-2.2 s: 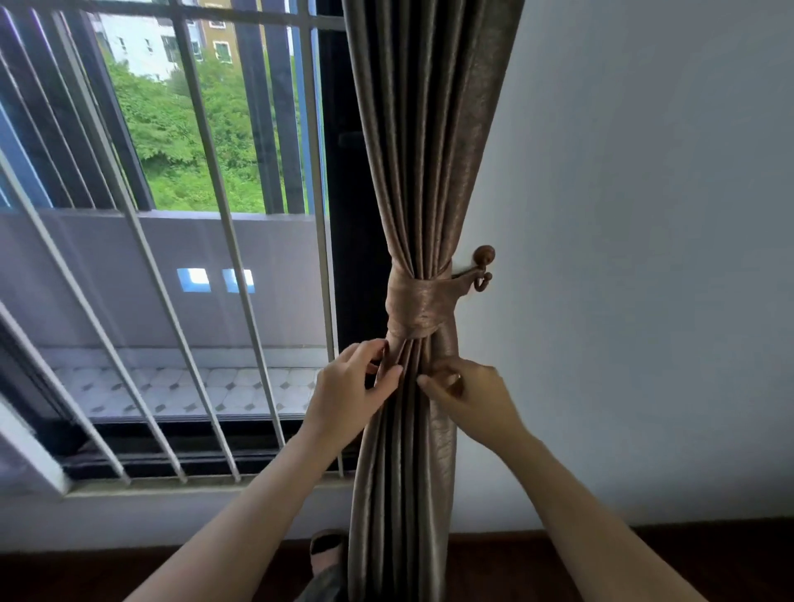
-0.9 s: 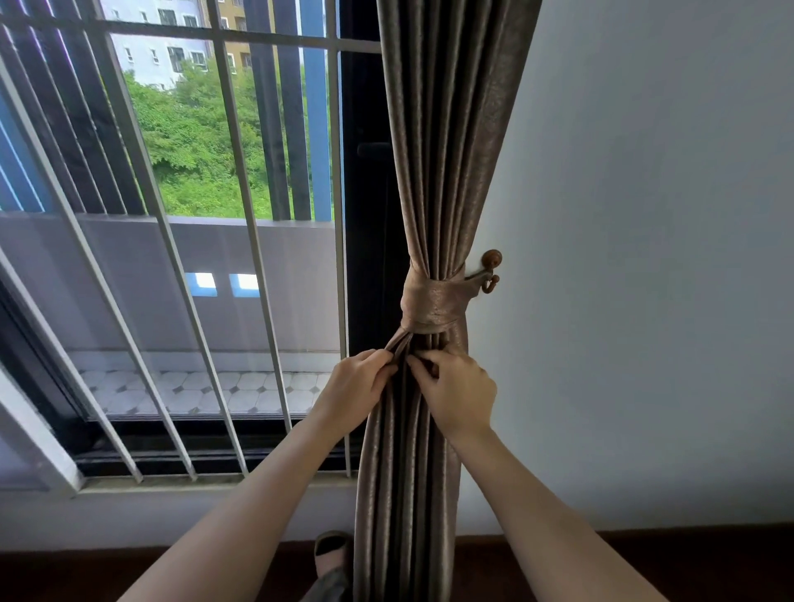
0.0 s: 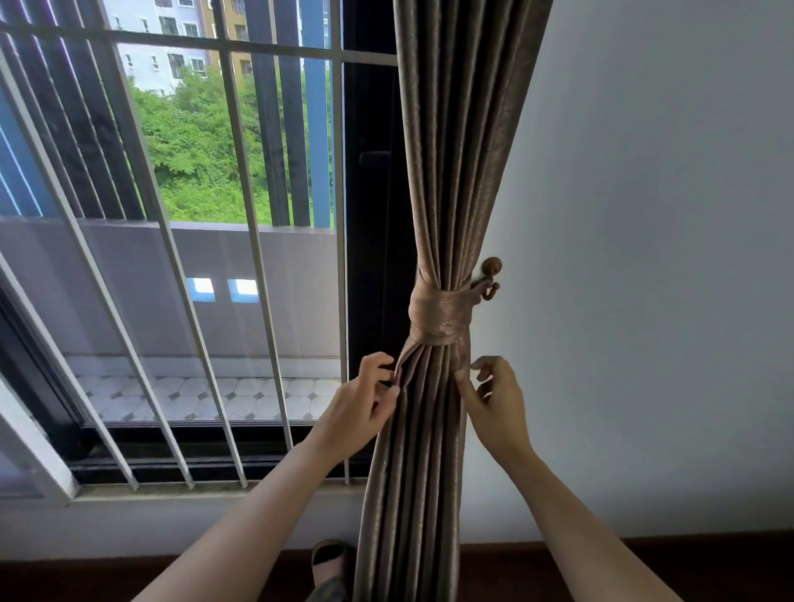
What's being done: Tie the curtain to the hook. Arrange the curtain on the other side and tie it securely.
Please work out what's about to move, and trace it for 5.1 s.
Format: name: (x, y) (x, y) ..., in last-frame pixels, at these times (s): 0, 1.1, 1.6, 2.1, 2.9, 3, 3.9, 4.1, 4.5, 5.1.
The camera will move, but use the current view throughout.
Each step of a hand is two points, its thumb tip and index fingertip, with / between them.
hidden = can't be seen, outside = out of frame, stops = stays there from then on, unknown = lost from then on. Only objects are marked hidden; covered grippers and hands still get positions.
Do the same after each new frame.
left hand: (396, 390)/(393, 362) (364, 407)/(360, 375) (235, 397)/(233, 354) (105, 356)/(104, 325) outside outside outside outside outside outside
right hand: (457, 372)/(467, 370) (439, 401)/(466, 357) (293, 395)/(320, 342) (161, 360)/(179, 317) outside outside outside outside outside outside

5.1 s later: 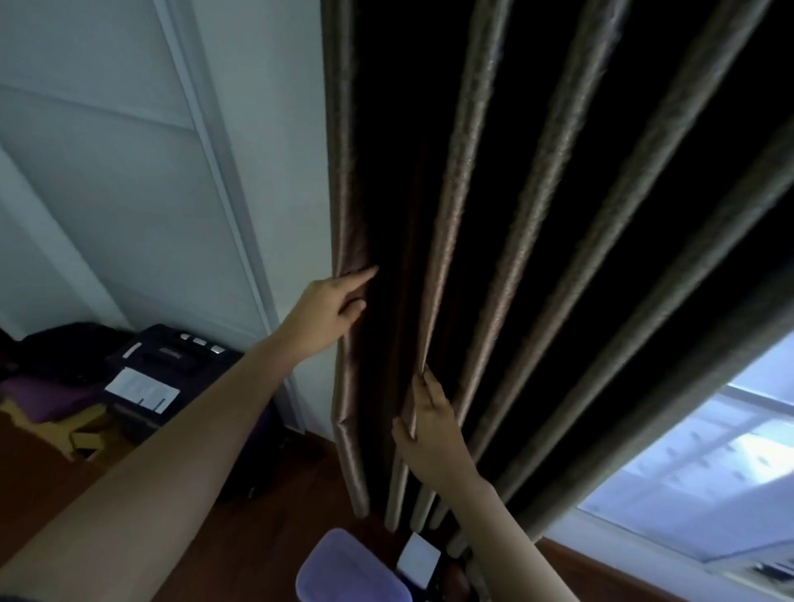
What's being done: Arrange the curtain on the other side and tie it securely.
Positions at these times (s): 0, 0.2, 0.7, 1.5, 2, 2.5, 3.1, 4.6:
brown pleated curtain: (515, 292) (523, 305) (535, 301) (544, 316) (545, 316) (551, 332) (544, 330) (538, 332)
left hand: (360, 299)/(374, 263) (368, 269)/(393, 241) (389, 269)/(420, 234) (421, 292)/(407, 293) (430, 290)/(424, 297) (484, 317)/(462, 306) (445, 302)/(439, 300) (476, 302)/(463, 306)
right hand: (391, 412)/(412, 360) (382, 383)/(406, 332) (387, 378)/(407, 331) (430, 396)/(425, 371) (409, 399)/(418, 353) (407, 423)/(416, 378) (478, 364)/(508, 319) (505, 384)/(493, 340)

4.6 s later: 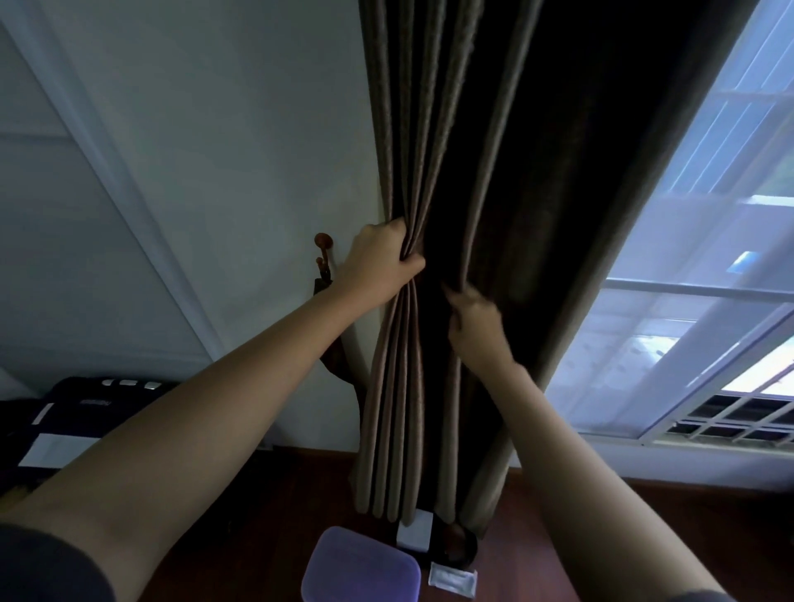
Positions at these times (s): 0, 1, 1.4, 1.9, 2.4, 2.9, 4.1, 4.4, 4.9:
brown pleated curtain: (471, 273) (491, 270) (455, 264) (440, 256) (441, 254) (422, 241) (418, 231) (418, 230) (435, 237)
left hand: (415, 251)/(405, 256) (440, 253)/(426, 258) (442, 255)/(429, 259) (444, 248)/(429, 247) (470, 251)/(439, 251) (420, 250)/(419, 259) (401, 243)/(375, 205) (411, 223)/(406, 219) (455, 262)/(456, 258)
right hand: (455, 322)/(436, 288) (533, 310)/(560, 292) (478, 325)/(465, 273) (448, 341)/(428, 292) (412, 342)/(405, 291) (460, 213)/(428, 199) (469, 195)/(417, 211) (458, 218)/(430, 209) (425, 289)/(413, 269)

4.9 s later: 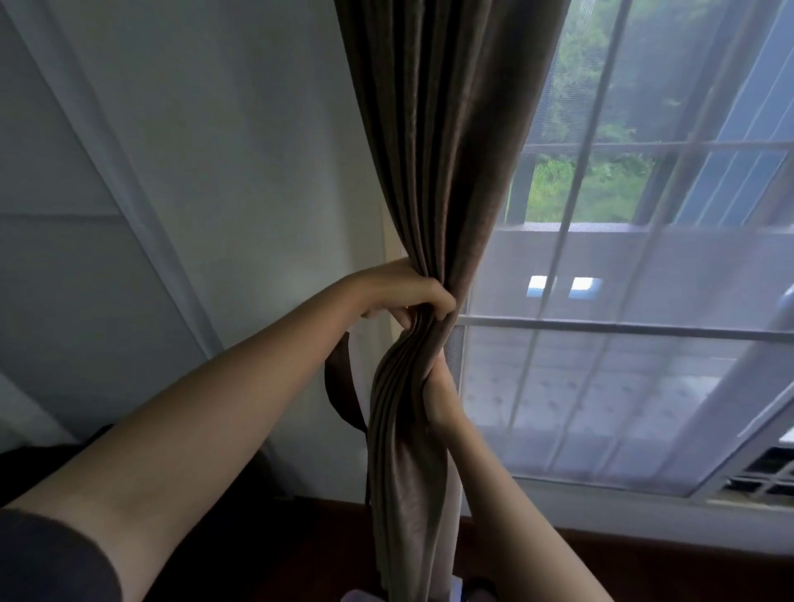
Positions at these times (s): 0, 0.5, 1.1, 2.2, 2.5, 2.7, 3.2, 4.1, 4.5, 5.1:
brown pleated curtain: (434, 292) (387, 295) (252, 276) (367, 272) (409, 265) (419, 265) (430, 259) (421, 298) (418, 303) (414, 307)
brown fabric tieback strap: (340, 387) (340, 387) (340, 387) (444, 327) (468, 338) (456, 375) (374, 351) (395, 332) (402, 330) (408, 330)
left hand: (450, 318)/(452, 313) (403, 306)/(391, 283) (270, 285)/(268, 250) (389, 280)/(373, 262) (429, 269)/(411, 253) (438, 270)/(423, 254) (445, 270)/(435, 252) (390, 329)/(395, 310) (389, 275)/(397, 284) (426, 343)/(422, 306)
right hand: (428, 341)/(417, 321) (414, 332)/(399, 317) (339, 351)/(334, 350) (437, 307)/(458, 316) (444, 320)/(452, 315) (428, 321)/(436, 323) (407, 326)/(425, 318) (403, 317)/(420, 311) (396, 325)/(409, 316) (434, 337)/(425, 315)

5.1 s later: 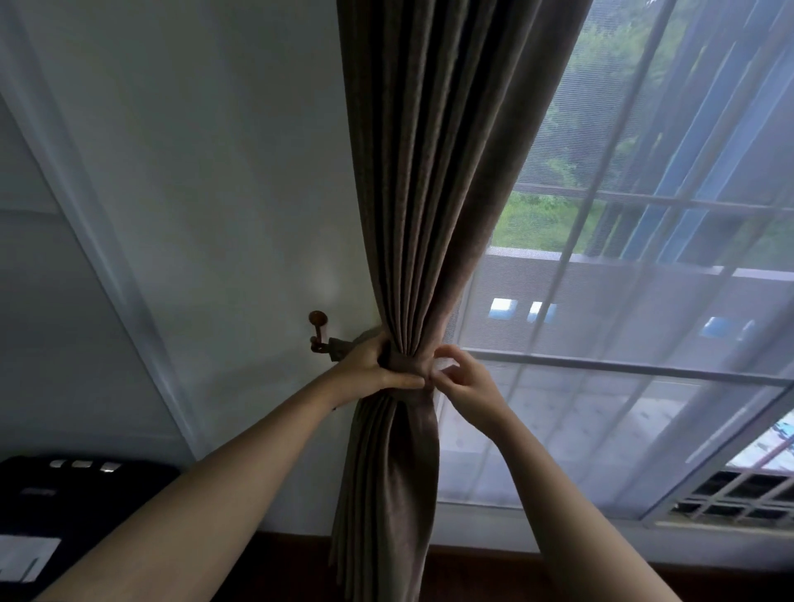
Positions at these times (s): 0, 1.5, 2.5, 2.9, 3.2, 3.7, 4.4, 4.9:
brown fabric tieback strap: (409, 369) (420, 364) (423, 369) (427, 371) (424, 369) (422, 381) (403, 380) (398, 371)
left hand: (425, 382)/(417, 340) (433, 380)/(420, 338) (442, 379)/(421, 338) (444, 359)/(410, 328) (441, 365)/(411, 330) (412, 395)/(402, 353) (373, 379)/(391, 353) (354, 369)/(357, 373)
right hand: (431, 374)/(423, 350) (430, 366)/(463, 363) (449, 369)/(455, 374) (459, 399)/(475, 409) (436, 423)/(457, 442) (387, 478)/(374, 408) (371, 405)/(432, 360) (388, 404)/(433, 358)

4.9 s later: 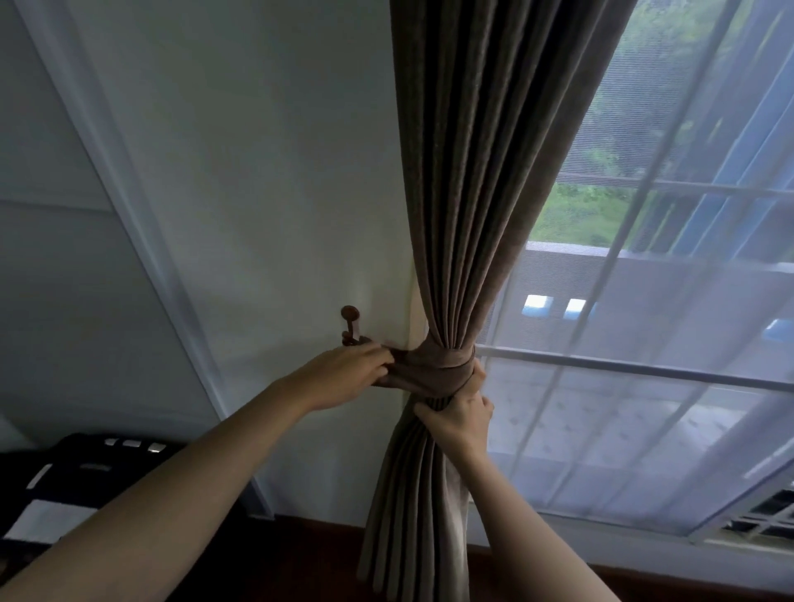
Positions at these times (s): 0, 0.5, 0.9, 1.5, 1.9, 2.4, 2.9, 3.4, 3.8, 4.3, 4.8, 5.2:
brown pleated curtain: (450, 333) (453, 340) (438, 340) (437, 325) (422, 318) (423, 317) (421, 314) (422, 318) stops
brown fabric tieback strap: (432, 370) (435, 380) (425, 375) (418, 353) (409, 347) stops
left hand: (387, 366)/(390, 369) (393, 400)/(402, 405) (364, 358)/(373, 355) (351, 330)/(333, 330) (344, 331)/(338, 330) (348, 340)/(343, 344) (345, 344)/(345, 339) (375, 385)/(386, 360) (399, 409)/(400, 399) (396, 389)/(393, 385) (402, 397)/(397, 415) (385, 408)/(381, 411)
right hand: (420, 402)/(467, 357) (423, 410)/(461, 362) (419, 416)/(443, 367) (400, 361)/(447, 330) (387, 353)/(439, 322) (383, 363)/(439, 322) (388, 382)/(440, 325) (432, 404)/(435, 360) (434, 406)/(418, 369) (419, 389)/(423, 377) (434, 374)/(427, 374) (425, 406)/(427, 383)

